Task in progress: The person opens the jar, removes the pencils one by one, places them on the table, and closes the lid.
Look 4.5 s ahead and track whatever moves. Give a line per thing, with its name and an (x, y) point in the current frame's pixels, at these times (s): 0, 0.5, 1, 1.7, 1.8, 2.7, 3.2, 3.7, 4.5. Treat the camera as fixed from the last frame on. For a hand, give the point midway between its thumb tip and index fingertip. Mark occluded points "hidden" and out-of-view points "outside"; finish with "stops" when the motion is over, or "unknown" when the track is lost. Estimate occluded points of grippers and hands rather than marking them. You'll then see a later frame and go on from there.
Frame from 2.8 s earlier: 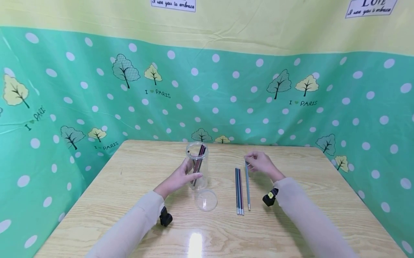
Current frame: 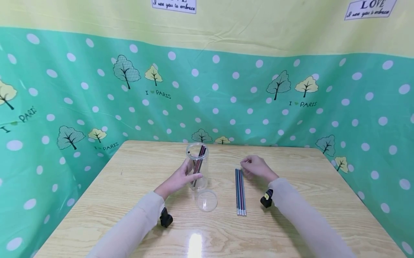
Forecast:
right hand: (240, 165) (233, 156) (222, 152) (202, 151) (202, 151) (189, 156) (186, 156) (188, 155) (201, 137)

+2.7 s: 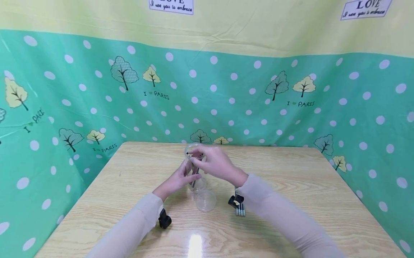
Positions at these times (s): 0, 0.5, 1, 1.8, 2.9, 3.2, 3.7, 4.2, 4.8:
yellow pencil: hidden hidden hidden (197, 157) (228, 137) (237, 145) (250, 161) (255, 176) (256, 188)
right hand: (187, 156) (185, 157) (186, 155) (199, 137) (237, 113) (242, 121) (253, 136) (255, 148) (254, 159)

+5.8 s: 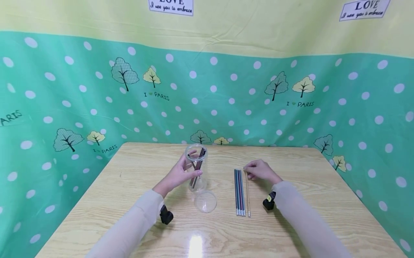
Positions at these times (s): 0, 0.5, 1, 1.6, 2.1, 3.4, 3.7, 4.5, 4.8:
right hand: (243, 170) (241, 170) (240, 170) (240, 168) (235, 159) (201, 153) (192, 156) (184, 157) (184, 157)

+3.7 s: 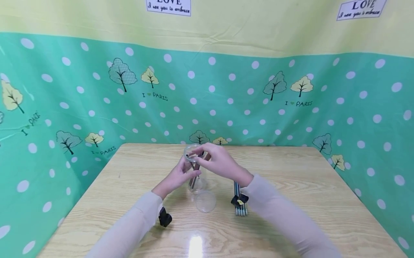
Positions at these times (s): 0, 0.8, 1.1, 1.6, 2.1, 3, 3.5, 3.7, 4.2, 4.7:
black pencil with yellow stripes: (193, 168) (191, 169) (190, 169) (190, 169) (192, 166) (199, 155) (205, 148) (208, 146) (215, 140) (223, 138)
right hand: (191, 156) (183, 157) (183, 157) (186, 157) (190, 152) (207, 138) (216, 130) (220, 127) (226, 124) (233, 120)

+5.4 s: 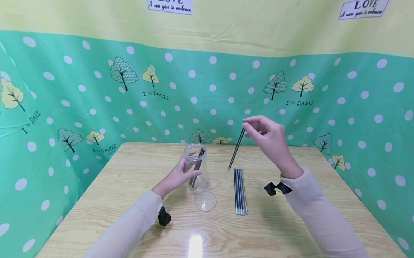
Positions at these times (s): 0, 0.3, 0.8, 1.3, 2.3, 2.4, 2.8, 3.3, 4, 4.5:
black pencil with yellow stripes: (237, 148) (240, 152) (242, 162) (246, 170) (248, 183) (248, 185) (247, 189) (246, 191) stops
right hand: (242, 124) (245, 126) (247, 134) (248, 142) (246, 158) (245, 160) (243, 167) (241, 170) (241, 170) (240, 165)

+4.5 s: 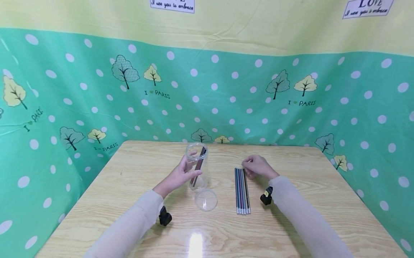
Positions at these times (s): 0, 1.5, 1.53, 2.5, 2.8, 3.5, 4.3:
black pencil with blue-gray stripes: hidden hidden hidden (200, 165) (200, 165) (201, 162) (202, 155)
right hand: (241, 165) (203, 145) (203, 145) (201, 149) (200, 149) (201, 146) (204, 132)

